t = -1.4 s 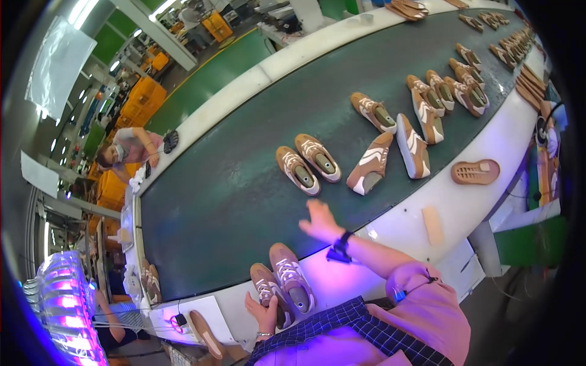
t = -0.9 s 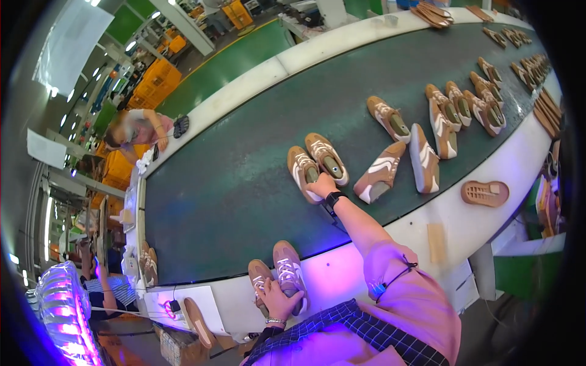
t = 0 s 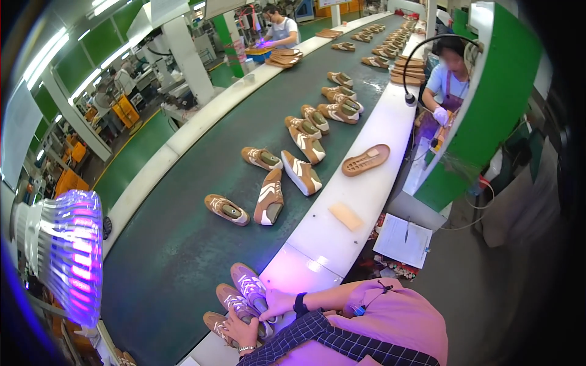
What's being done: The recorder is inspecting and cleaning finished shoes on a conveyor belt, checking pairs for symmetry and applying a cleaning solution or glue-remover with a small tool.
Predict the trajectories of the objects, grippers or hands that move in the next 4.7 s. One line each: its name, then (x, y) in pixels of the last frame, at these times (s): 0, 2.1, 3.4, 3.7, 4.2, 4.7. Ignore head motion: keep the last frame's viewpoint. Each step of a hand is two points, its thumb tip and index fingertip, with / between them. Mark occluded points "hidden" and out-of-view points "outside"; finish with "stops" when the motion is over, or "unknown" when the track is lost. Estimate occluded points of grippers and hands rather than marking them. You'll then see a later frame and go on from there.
brown sneaker with white stripes: (252, 288) (246, 300) (200, 301) (215, 305) stops
brown sneaker with white stripes: (226, 210) (246, 222) (230, 269) (246, 275) (261, 249) (272, 248)
left hand: (257, 319)/(229, 308) (274, 324)/(249, 318) (202, 316)/(202, 294) (217, 316)/(213, 299) (222, 308)/(217, 292) (225, 307)/(223, 296)
right hand: (261, 318)/(271, 303) (265, 226)/(257, 224) (245, 252)/(230, 262) (259, 262)/(244, 266) (269, 242)/(256, 236) (278, 240)/(268, 238)

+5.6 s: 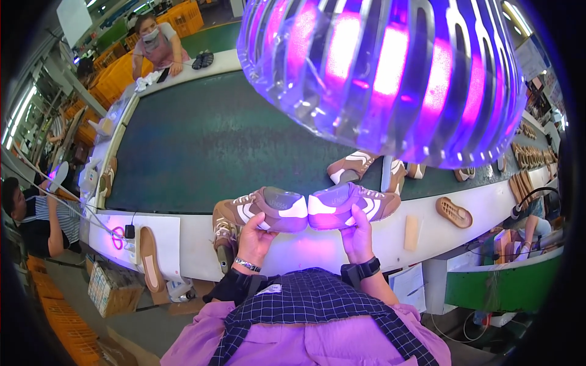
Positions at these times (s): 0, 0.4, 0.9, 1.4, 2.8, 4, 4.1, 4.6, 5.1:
brown sneaker with white stripes: (266, 210) (264, 210) (212, 170) (197, 179) (176, 181) stops
brown sneaker with white stripes: (352, 206) (352, 205) (336, 230) (310, 178) (253, 101) stops
brown sneaker with white stripes: (352, 167) (352, 167) (352, 167) (352, 167) (334, 172) (306, 204) (304, 204) (304, 216) (283, 205)
brown sneaker with white stripes: (374, 127) (374, 127) (374, 127) (374, 127) (374, 127) (358, 139) (353, 144) (336, 219) (331, 200)
left hand: (262, 215)/(266, 205) (260, 215)/(263, 204) (205, 170)/(210, 169) (210, 198)/(193, 193) (276, 221)/(271, 208) (307, 206)/(303, 188) (308, 205)/(304, 187) (294, 203)/(296, 181) (253, 236)/(257, 200)
right hand: (356, 207)/(349, 199) (354, 206)/(350, 198) (349, 225)/(329, 227) (311, 172)/(299, 171) (323, 169)/(329, 173) (340, 152)/(342, 152) (338, 156)/(338, 156) (325, 233)/(316, 216) (333, 207)/(329, 186)

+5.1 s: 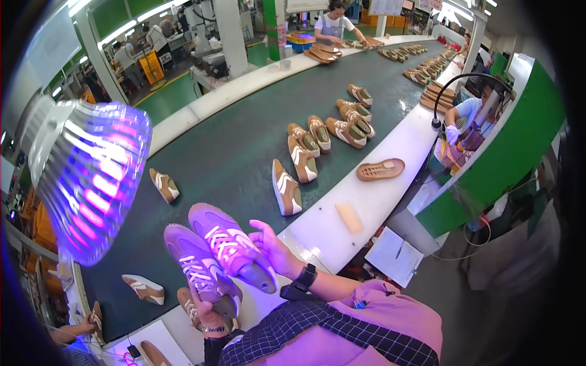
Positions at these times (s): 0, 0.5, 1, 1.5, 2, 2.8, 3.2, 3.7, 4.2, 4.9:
brown sneaker with white stripes: (206, 289) (206, 289) (206, 289) (206, 289) (206, 289) (206, 289) (206, 289) (206, 289) (206, 289) (226, 302)
brown sneaker with white stripes: (201, 270) (213, 286) (193, 288) (188, 288) (189, 287) (184, 288) (188, 287) (227, 291) (234, 292) (245, 314)
brown sneaker with white stripes: (232, 246) (236, 277) (234, 257) (244, 253) (244, 254) (245, 251) (250, 250) (268, 268) stops
left hand: (210, 304)/(198, 273) (211, 295)/(215, 281) (193, 286)/(200, 274) (191, 290)/(197, 280) (193, 289)/(199, 280) (193, 290)/(197, 282) (196, 290)/(197, 281) (214, 289)/(239, 281) (235, 299)/(237, 295) (240, 314)/(217, 306)
right hand: (256, 243)/(247, 228) (253, 265)/(236, 262) (257, 248)/(245, 239) (263, 246)/(256, 237) (262, 247)/(257, 240) (262, 248)/(256, 241) (265, 247)/(260, 242) (280, 260)/(268, 263) (293, 256)/(280, 265) (286, 264)/(278, 267)

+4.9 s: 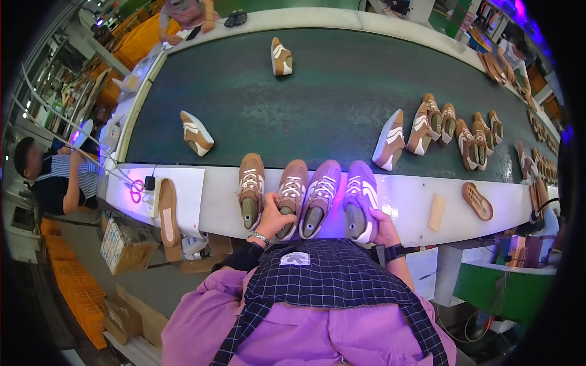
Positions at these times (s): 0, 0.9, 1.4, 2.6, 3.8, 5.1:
brown sneaker with white stripes: (251, 189) (251, 189) (251, 189) (251, 189) (257, 182) (337, 164)
brown sneaker with white stripes: (290, 197) (323, 159) (321, 162) hidden (298, 185) hidden
brown sneaker with white stripes: (361, 200) (368, 165) (385, 167) (400, 173) (374, 188) (409, 172)
left hand: (293, 217)/(277, 194) (308, 164)/(316, 146) (305, 164)/(318, 154) unknown
right hand: (372, 207)/(360, 204) (376, 186)/(356, 169) (391, 175)/(374, 160) (388, 179)/(377, 172) (391, 193)/(374, 185) (405, 184)/(389, 165)

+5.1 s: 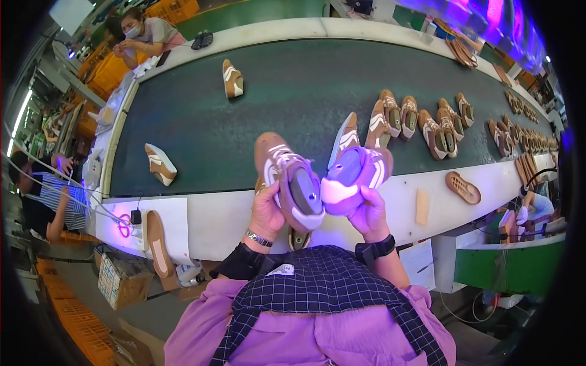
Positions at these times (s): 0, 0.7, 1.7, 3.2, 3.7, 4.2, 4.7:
brown sneaker with white stripes: (288, 181) (277, 183) (266, 203) (292, 198) (287, 195) (278, 187) (274, 187)
brown sneaker with white stripes: (355, 179) (359, 179) (365, 206) (392, 210) stops
brown sneaker with white stripes: (345, 137) (345, 137) hidden (332, 186) (331, 182) (360, 182) (354, 183)
left hand: (277, 183)/(283, 171) (269, 185)/(269, 175) (246, 194)/(256, 182) (271, 204)/(286, 193) (258, 197)/(287, 184) (260, 188)/(265, 176) (262, 187)/(268, 180)
right hand: (364, 188)/(347, 173) (358, 185)/(346, 180) (378, 200)/(362, 196) (347, 190)/(330, 177) (349, 188)/(331, 171) (365, 182)/(357, 173) (358, 184)/(350, 175)

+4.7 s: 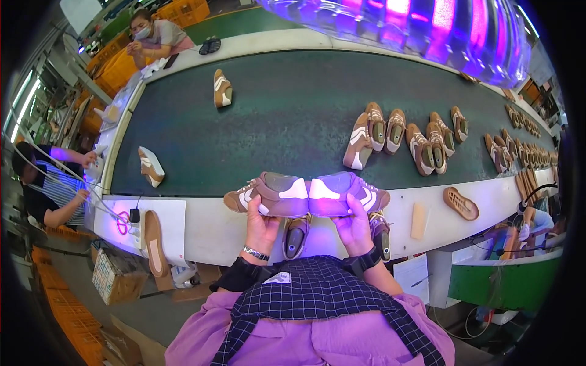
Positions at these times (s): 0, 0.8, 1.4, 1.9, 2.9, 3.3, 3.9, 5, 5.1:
brown sneaker with white stripes: (268, 195) (264, 195) (299, 208) (329, 210) (310, 209) (309, 208) (307, 211) (299, 213) (299, 213)
brown sneaker with white stripes: (295, 236) (295, 236) (295, 236) (295, 236) (258, 204) (249, 203) stops
brown sneaker with white stripes: (347, 195) (354, 192) (345, 216) hidden hidden hidden hidden (341, 222) (341, 222)
left hand: (257, 195)/(264, 188) (258, 197)/(262, 189) (280, 195)/(301, 192) (304, 210)/(317, 210) (265, 225)/(268, 212) (300, 229)/(302, 187) (301, 228)/(306, 188) (304, 232)/(303, 199) (303, 233)/(303, 199)
right hand: (351, 196)/(345, 187) (350, 197)/(349, 187) (354, 220)/(352, 212) (317, 238)/(341, 191) (305, 231)/(312, 187) (307, 229)/(317, 185) (311, 230)/(315, 192) (429, 211)/(432, 203) (427, 207)/(429, 199)

